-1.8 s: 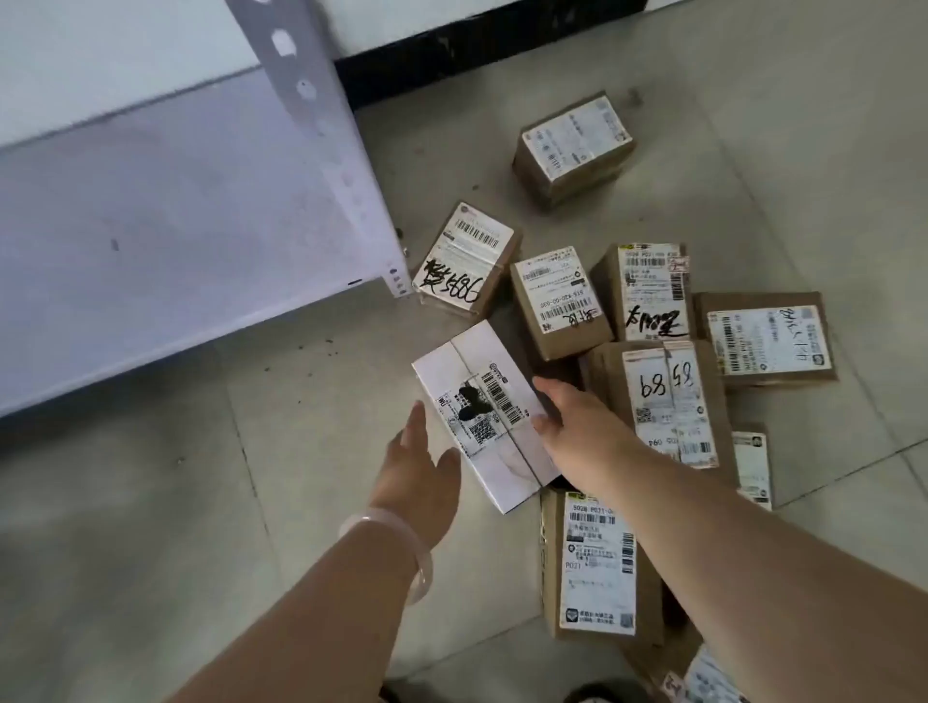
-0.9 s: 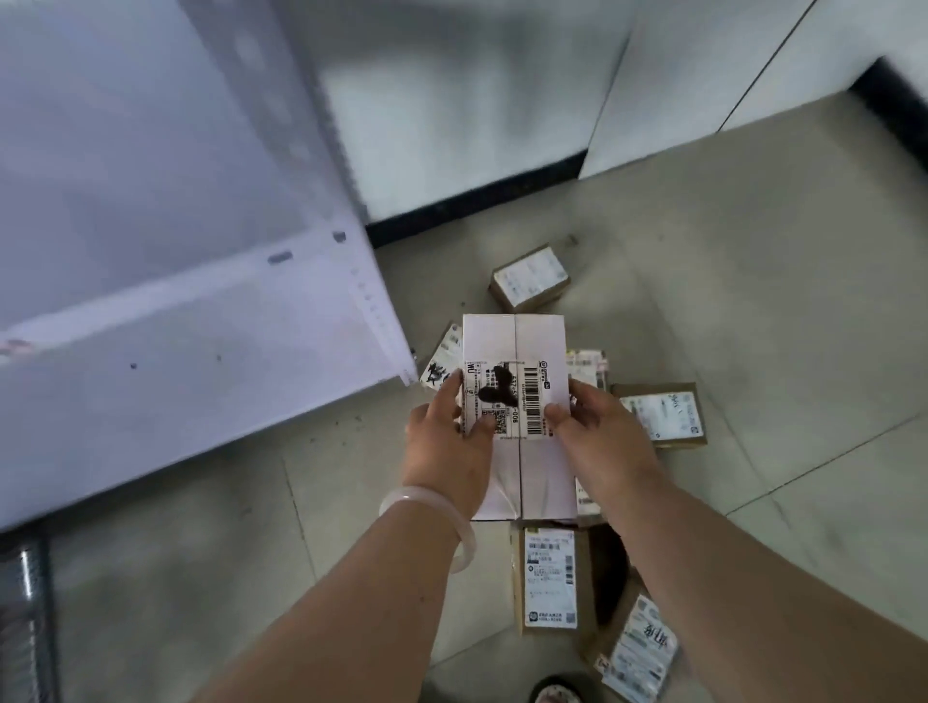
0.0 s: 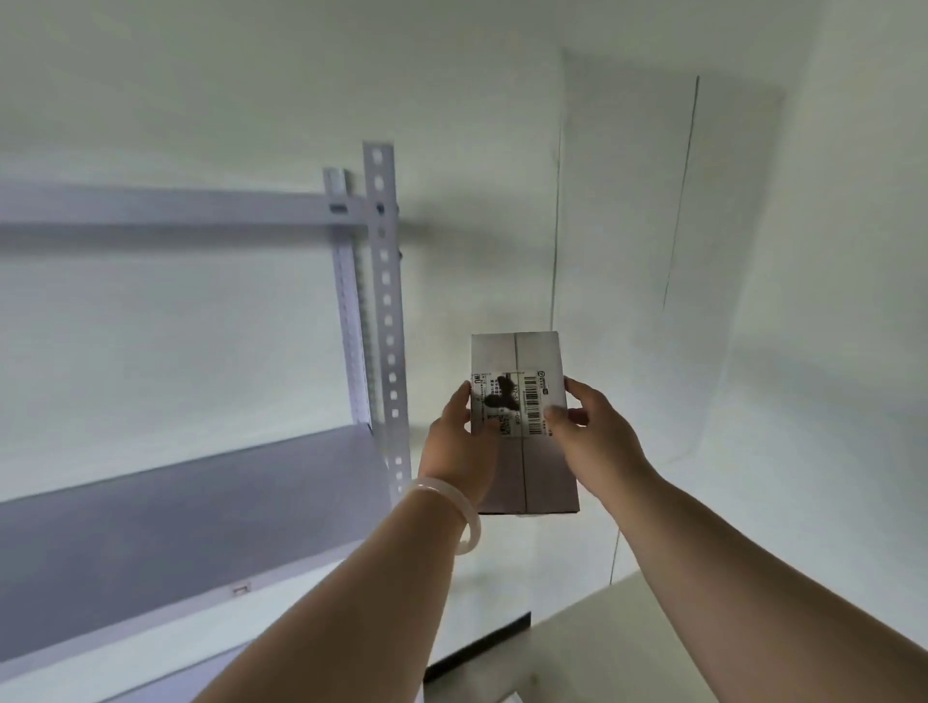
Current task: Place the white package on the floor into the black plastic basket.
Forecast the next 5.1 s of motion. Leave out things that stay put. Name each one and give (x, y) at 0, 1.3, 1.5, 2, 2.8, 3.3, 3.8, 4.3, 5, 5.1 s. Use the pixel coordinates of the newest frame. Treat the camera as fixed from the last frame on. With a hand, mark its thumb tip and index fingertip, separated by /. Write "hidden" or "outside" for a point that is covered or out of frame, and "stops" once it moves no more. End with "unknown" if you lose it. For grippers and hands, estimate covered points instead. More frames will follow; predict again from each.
white package with black scribble on label: (522, 422) hidden hidden hidden hidden hidden outside outside outside outside

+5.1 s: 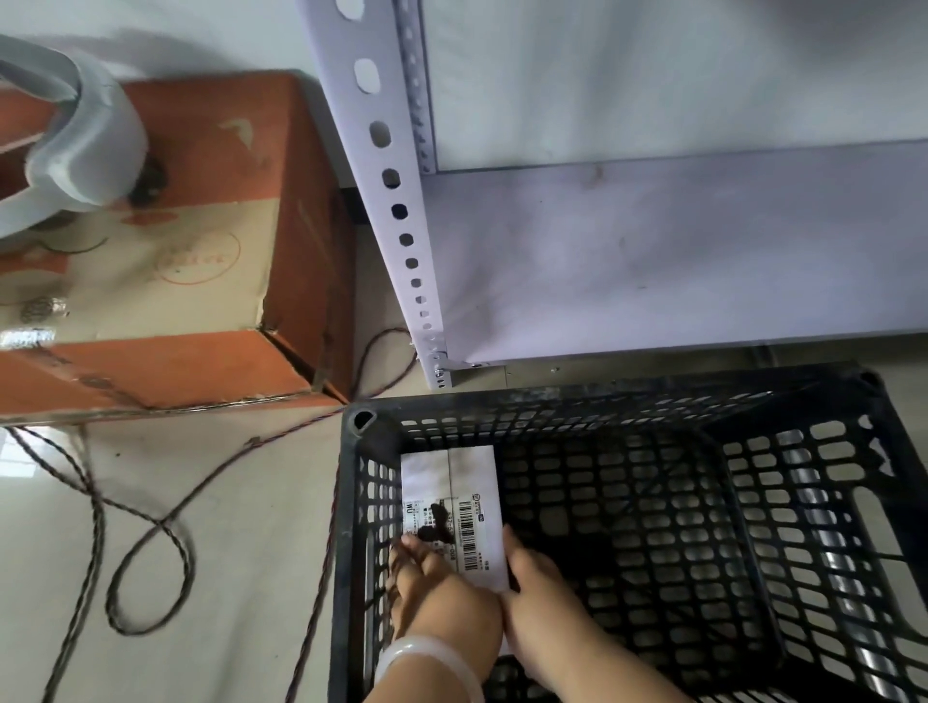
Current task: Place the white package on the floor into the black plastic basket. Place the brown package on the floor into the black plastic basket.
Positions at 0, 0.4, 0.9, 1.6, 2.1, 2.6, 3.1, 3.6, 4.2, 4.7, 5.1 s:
white package with black scribble on label: (454, 539) (479, 575) stops
left hand: (469, 578)/(393, 526) (456, 560)/(422, 481) unknown
right hand: (475, 586)/(496, 521) (556, 545)/(562, 483) unknown

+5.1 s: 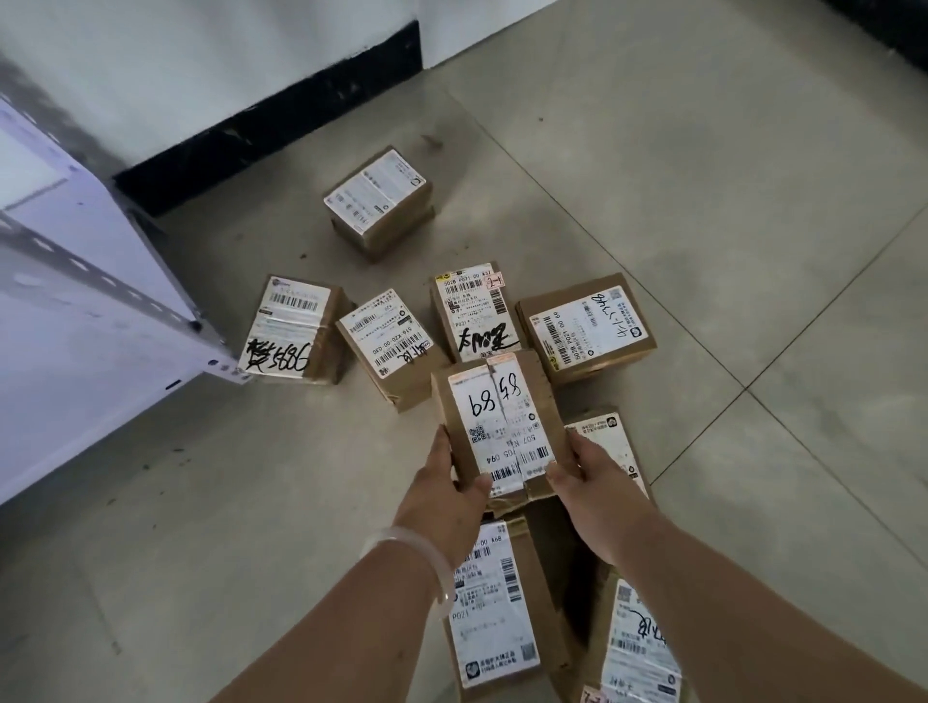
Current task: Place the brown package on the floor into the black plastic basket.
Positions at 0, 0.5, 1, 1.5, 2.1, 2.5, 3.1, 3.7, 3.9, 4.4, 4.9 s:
brown package marked 85 89: (502, 428) (503, 366) hidden hidden hidden hidden hidden hidden hidden hidden hidden
left hand: (486, 468)/(460, 410) (443, 458)/(409, 346) unknown
right hand: (549, 457)/(561, 425) (598, 409)/(631, 380) unknown

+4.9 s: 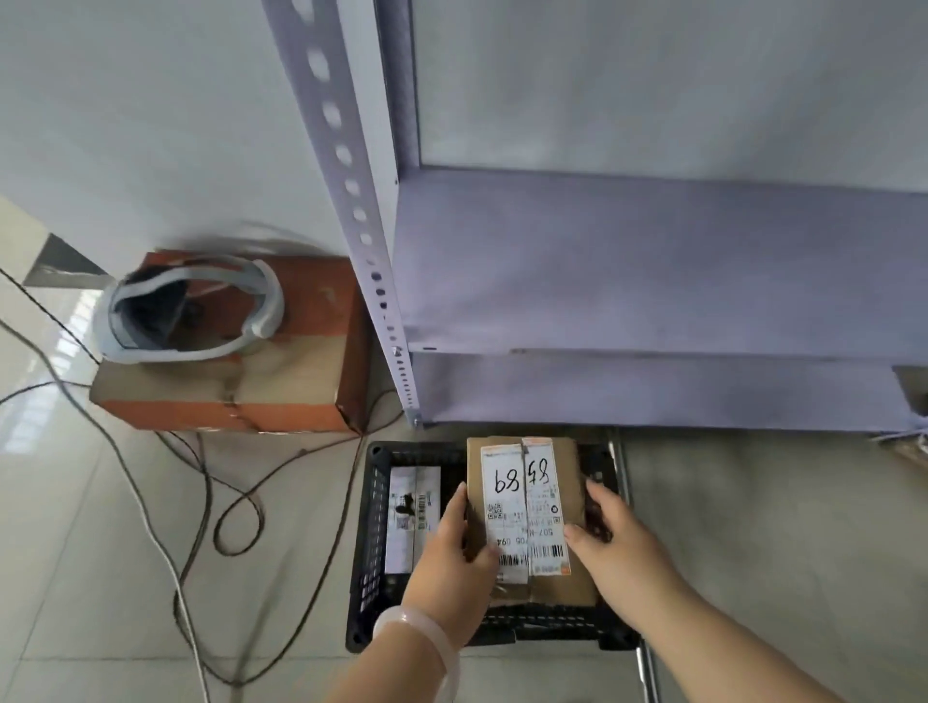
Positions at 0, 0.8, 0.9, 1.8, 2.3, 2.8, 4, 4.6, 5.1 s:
brown package marked 85 89: (528, 519) (474, 516) (470, 508) (478, 510) (478, 510) hidden hidden hidden hidden
left hand: (490, 542)/(467, 478) (452, 529)/(435, 497) (451, 524)/(432, 495) (465, 473)/(447, 439) (672, 308)/(674, 278) unknown
right hand: (561, 524)/(577, 474) (495, 529)/(505, 498) (490, 524)/(500, 490) (524, 474)/(530, 445) (793, 305)/(769, 265) unknown

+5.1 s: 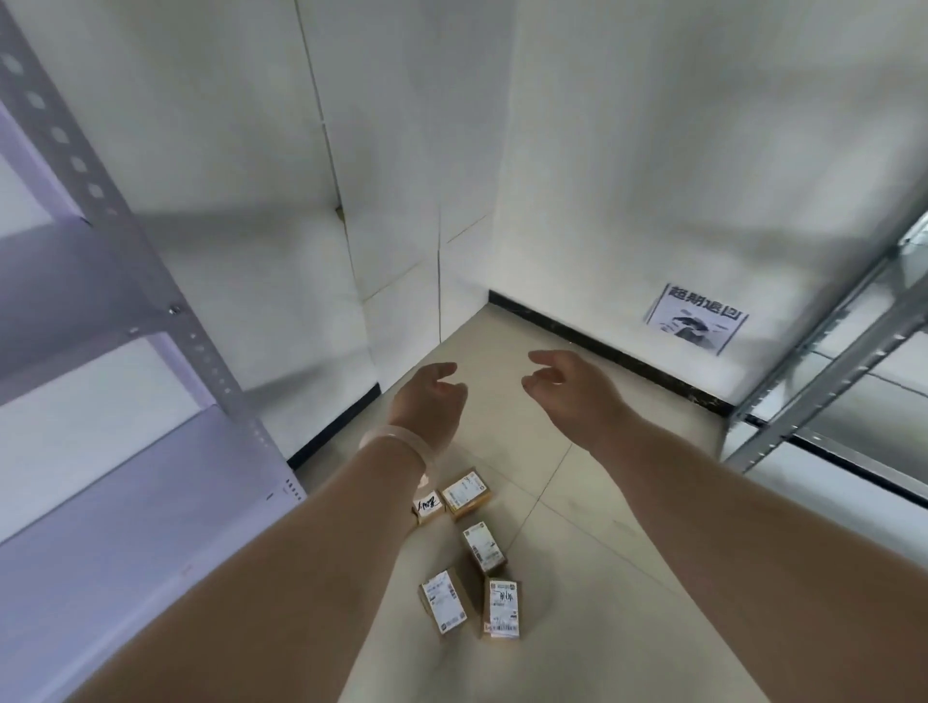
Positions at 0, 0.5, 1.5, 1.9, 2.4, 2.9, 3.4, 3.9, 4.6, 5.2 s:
brown package with yellow-cornered printed label: (447, 602) (447, 602) (446, 607) (436, 561) (402, 380) (309, 178) outside hidden hidden hidden
left hand: (457, 383)/(459, 364) (426, 489)/(427, 479) (425, 602)/(422, 589) (410, 552)/(408, 539) (361, 371)/(361, 356) (190, 126)/(195, 102) outside unknown
right hand: (523, 376)/(527, 356) (486, 477)/(483, 464) (456, 589)/(459, 580) (449, 544)/(450, 533) (421, 363)/(428, 347) (343, 137)/(358, 94) outside unknown

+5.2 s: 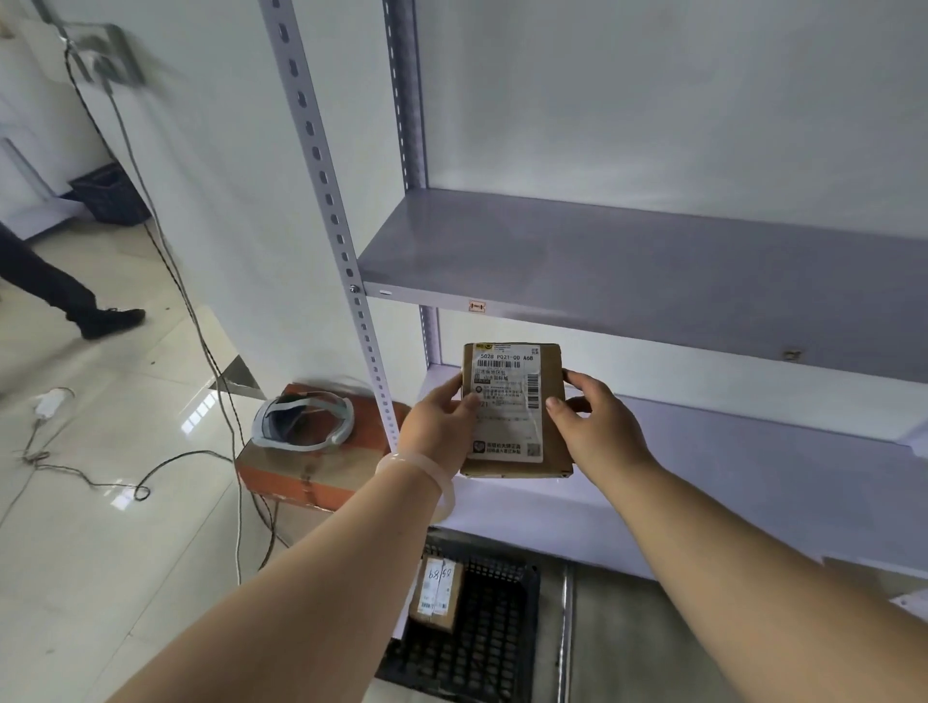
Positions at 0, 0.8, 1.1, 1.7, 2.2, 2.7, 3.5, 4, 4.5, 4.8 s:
brown package with yellow-cornered printed label: (515, 407) (506, 547) (492, 610) (492, 616) (484, 613) (481, 618) (481, 618) hidden hidden hidden
left hand: (472, 393)/(470, 370) (467, 524)/(473, 502) (461, 585)/(457, 561) (470, 608)/(464, 586) (475, 619)/(465, 596) (471, 587)/(472, 566) (723, 549)/(753, 530) unknown
right hand: (554, 391)/(561, 369) (506, 525)/(518, 510) (498, 593)/(511, 579) (493, 609)/(508, 596) (488, 615)/(499, 599) (502, 587)/(510, 578) (792, 637)/(807, 616) unknown

